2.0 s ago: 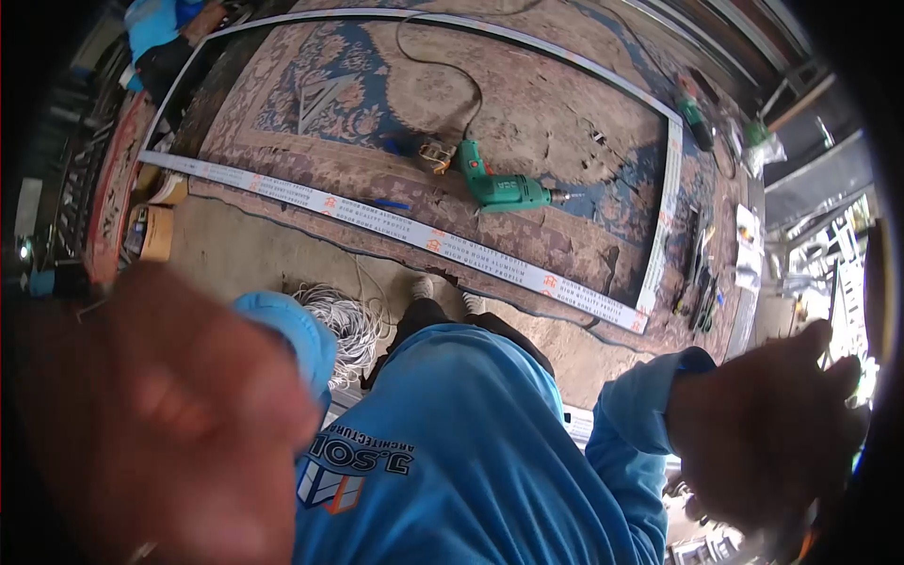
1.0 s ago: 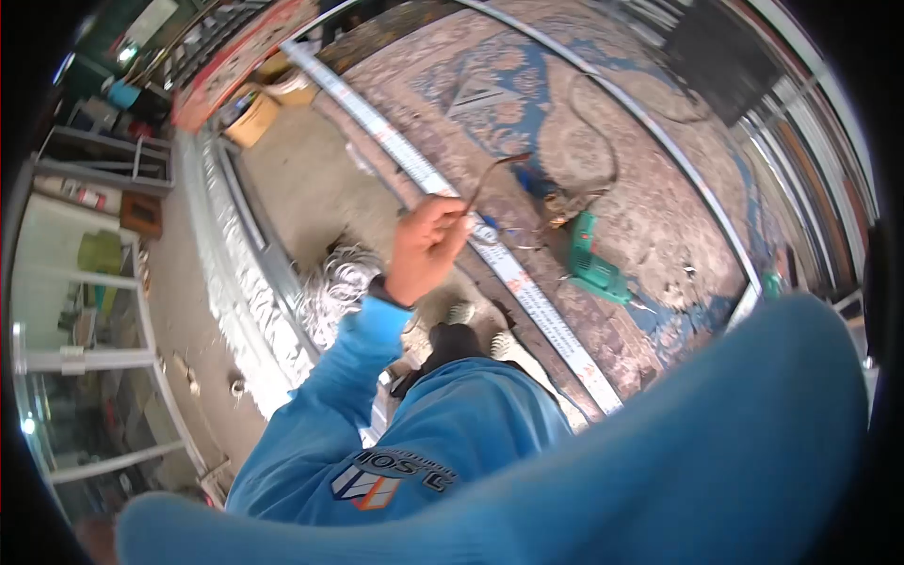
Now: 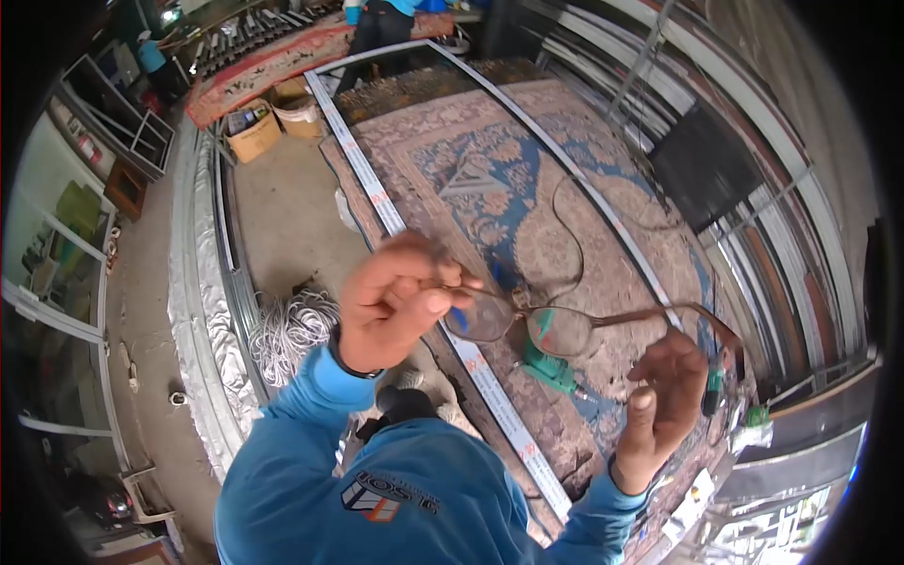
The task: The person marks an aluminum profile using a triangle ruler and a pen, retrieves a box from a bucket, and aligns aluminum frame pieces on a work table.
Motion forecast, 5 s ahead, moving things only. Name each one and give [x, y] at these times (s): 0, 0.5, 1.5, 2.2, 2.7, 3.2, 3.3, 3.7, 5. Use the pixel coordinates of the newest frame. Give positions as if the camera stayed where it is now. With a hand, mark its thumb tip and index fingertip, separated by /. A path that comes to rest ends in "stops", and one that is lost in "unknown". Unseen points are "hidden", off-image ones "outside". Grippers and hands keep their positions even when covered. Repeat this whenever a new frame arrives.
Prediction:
brown-framed eyeglasses: [521, 312] [648, 513] hidden hidden hidden hidden hidden hidden hidden
left hand: [442, 300]/[447, 277] outside [481, 318]/[496, 299] [488, 307]/[475, 288] stops
right hand: [633, 395]/[671, 333] [707, 534]/[741, 510] [608, 409]/[628, 380] [549, 441]/[567, 430] stops

